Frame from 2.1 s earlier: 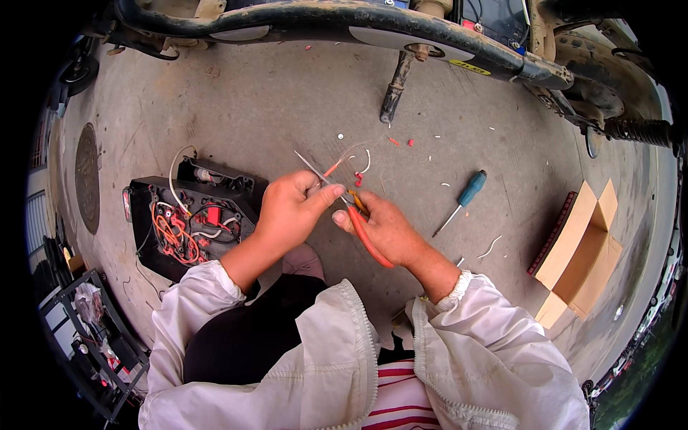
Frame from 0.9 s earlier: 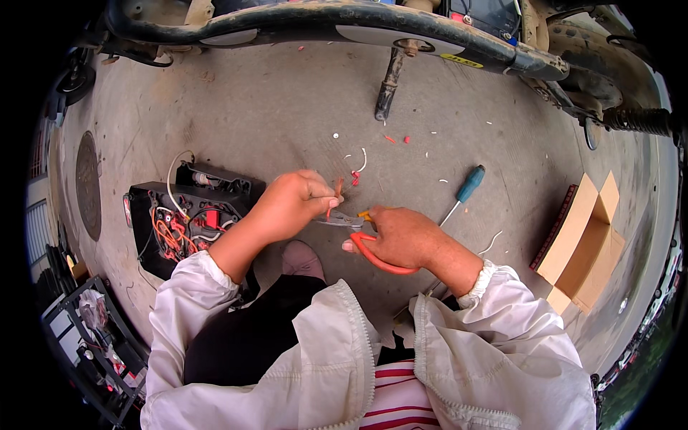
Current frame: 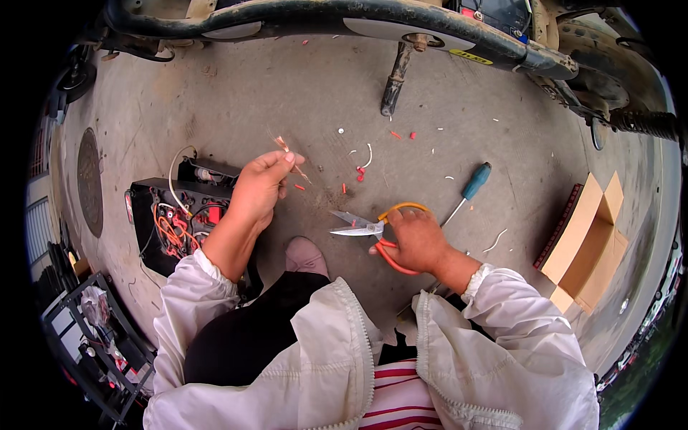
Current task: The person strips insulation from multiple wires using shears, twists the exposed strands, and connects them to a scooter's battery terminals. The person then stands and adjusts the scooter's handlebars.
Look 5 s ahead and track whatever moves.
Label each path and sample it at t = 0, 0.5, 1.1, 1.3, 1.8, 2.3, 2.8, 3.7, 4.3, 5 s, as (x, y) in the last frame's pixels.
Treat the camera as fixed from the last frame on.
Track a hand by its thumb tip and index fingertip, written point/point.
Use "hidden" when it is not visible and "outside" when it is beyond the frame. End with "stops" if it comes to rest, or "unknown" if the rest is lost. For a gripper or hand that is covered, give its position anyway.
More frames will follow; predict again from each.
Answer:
shears with red and yellow handles: (377, 228) (378, 244) (370, 242) stops
bunch of stripped copper wire strands: (292, 160) (290, 164) (319, 180) (324, 189) (325, 185) (319, 184) (325, 189) (328, 219) (317, 205) (298, 180)
left hand: (291, 155)/(301, 162) (288, 158)/(300, 164) (318, 177)/(330, 183) (322, 182)/(333, 189) (322, 178)/(325, 183) (321, 182)/(321, 189) (321, 180)/(325, 185) (317, 191)/(313, 200) (314, 189)/(313, 194) (288, 164)/(297, 171)
right hand: (373, 251)/(398, 224) (383, 264)/(400, 241) (330, 188)/(331, 196) (337, 195)/(332, 212) (336, 186)/(330, 204) (328, 199)/(332, 213) (331, 200)/(330, 209) (326, 218)/(321, 234) (323, 217)/(314, 227) (360, 157)/(359, 149)

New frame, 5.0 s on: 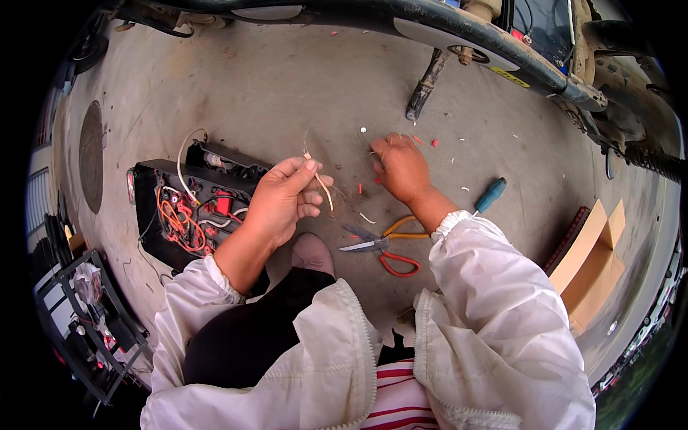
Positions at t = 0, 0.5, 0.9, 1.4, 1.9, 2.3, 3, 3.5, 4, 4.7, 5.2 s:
bunch of stripped copper wire strands: (318, 178) (313, 168) (324, 176) (343, 194) (317, 173) (312, 169) (321, 177) (320, 177) (324, 181) (324, 181) (341, 196)
left hand: (309, 160)/(318, 168) (306, 159)/(312, 159) (320, 168)/(325, 174) (341, 183)/(344, 189) (311, 158)/(316, 167) (305, 157)/(312, 166) (318, 164)/(323, 173) (316, 165)/(321, 174) (321, 170)/(324, 179) (321, 171)/(324, 179) (341, 187)/(343, 194)
right hand: (380, 159)/(379, 150) (367, 160)/(367, 154) (352, 170)/(353, 175) (350, 196)/(355, 203) (353, 205)/(361, 196) (357, 208)/(360, 200) (362, 212)/(371, 206) (363, 211)/(367, 209) (381, 205)/(382, 199) (371, 198)/(370, 193) (351, 206)/(354, 209)

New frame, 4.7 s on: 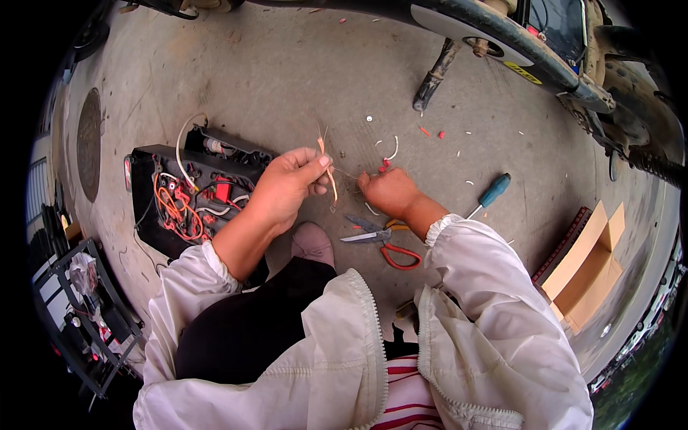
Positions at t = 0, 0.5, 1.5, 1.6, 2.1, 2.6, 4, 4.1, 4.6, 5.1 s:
bunch of stripped copper wire strands: (328, 169) (345, 184) (343, 182) (342, 182) (351, 190) (352, 187) (355, 178) (353, 180) (354, 178) (365, 193)
left hand: (325, 158)/(328, 167) (346, 175)/(348, 182) (341, 170)/(343, 180) (341, 170)/(344, 179) (351, 176)/(356, 184) (350, 175)/(351, 182) (355, 172)/(348, 178) (355, 174)/(350, 178) (355, 168)/(347, 175) (361, 177)/(353, 181)
right hand: (373, 188)/(373, 183) (355, 195)/(358, 198) (408, 183)/(417, 180) (406, 183)/(414, 181) (361, 186)/(356, 192) (355, 193)/(357, 196) (357, 193)/(353, 196) (359, 192)/(360, 187) (359, 186)/(354, 193) (368, 193)/(356, 197)

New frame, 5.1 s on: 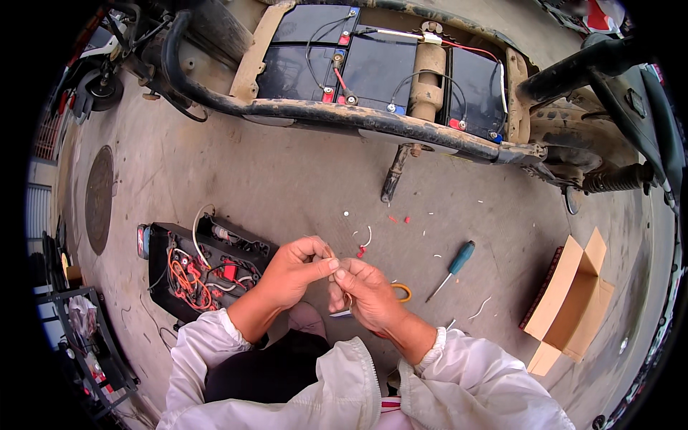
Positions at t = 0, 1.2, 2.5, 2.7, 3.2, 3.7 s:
bunch of stripped copper wire strands: (338, 273) (342, 280) (392, 242) (387, 253) (390, 245) (414, 247)
left hand: (334, 262)/(329, 265) (334, 261)/(333, 266) (260, 211)/(274, 208) (213, 216)/(224, 209) (196, 385)/(197, 383) (249, 389)/(249, 390)
right hand: (340, 273)/(332, 277) (342, 273)/(333, 282) (394, 241)/(386, 245) (389, 250)/(384, 257) (393, 238)/(392, 243) (413, 235)/(411, 238)

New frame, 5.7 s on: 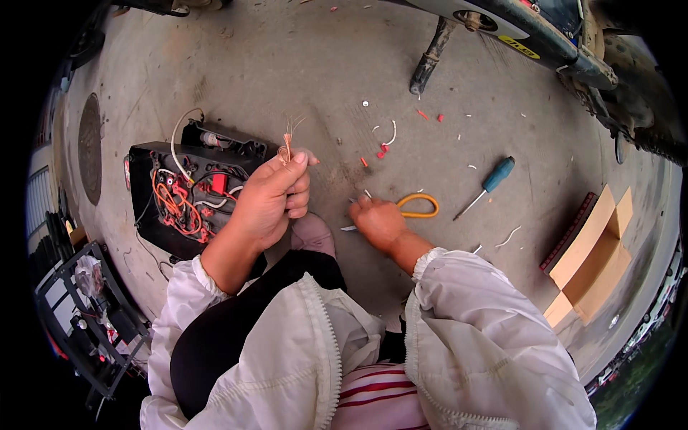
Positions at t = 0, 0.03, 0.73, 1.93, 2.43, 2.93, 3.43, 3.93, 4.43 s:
bunch of stripped copper wire strands: (288, 150) (291, 152) (307, 173) (314, 171) (281, 150) (326, 163) (348, 176) (340, 183) (335, 199)
left hand: (302, 154)/(312, 165) (306, 157)/(315, 166) (331, 187)/(331, 188) (340, 183)/(339, 186) (273, 143)/(300, 147) (322, 175)/(343, 165) (338, 185)/(355, 176) (332, 184)/(339, 159) (326, 197)/(337, 160)
right hand: (361, 217)/(362, 215) (361, 217)/(364, 215) (341, 198)/(342, 201) (354, 196)/(348, 196) (382, 161)/(378, 164) (359, 180)/(354, 180) (348, 186)/(347, 191) (344, 196)/(341, 194) (337, 211)/(341, 209)

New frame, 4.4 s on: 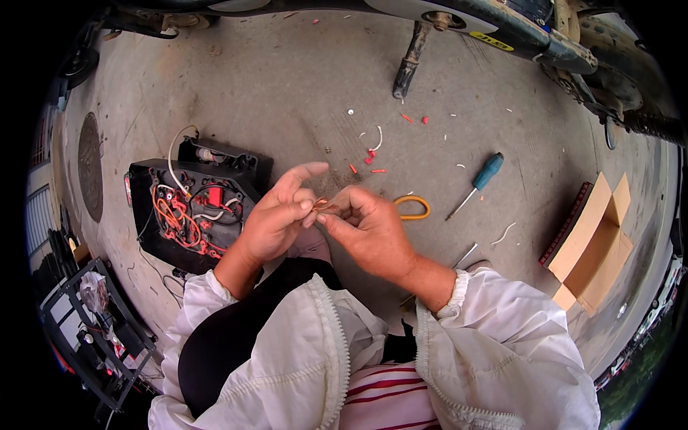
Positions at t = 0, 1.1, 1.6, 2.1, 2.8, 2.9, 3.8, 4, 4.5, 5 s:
bunch of stripped copper wire strands: (321, 205) (330, 226) (333, 204) (320, 183) (323, 204) (323, 202) (280, 161) (261, 152) (179, 111) (329, 271)
left hand: (312, 203)/(323, 168) (321, 220)/(335, 182) (326, 204)/(330, 205) (315, 187)/(320, 198) (315, 199)/(316, 197) (316, 201)/(318, 200) (280, 168)/(288, 170) (261, 162)/(271, 163) (165, 159)/(166, 119) (324, 299)/(348, 293)
right hand: (324, 217)/(328, 215) (336, 227)/(339, 221) (337, 211)/(333, 216) (340, 206)/(344, 190) (329, 206)/(328, 210) (326, 206)/(328, 215) (354, 205)/(358, 207) (406, 196)/(412, 195) (615, 227)/(612, 214) (555, 270)/(549, 258)

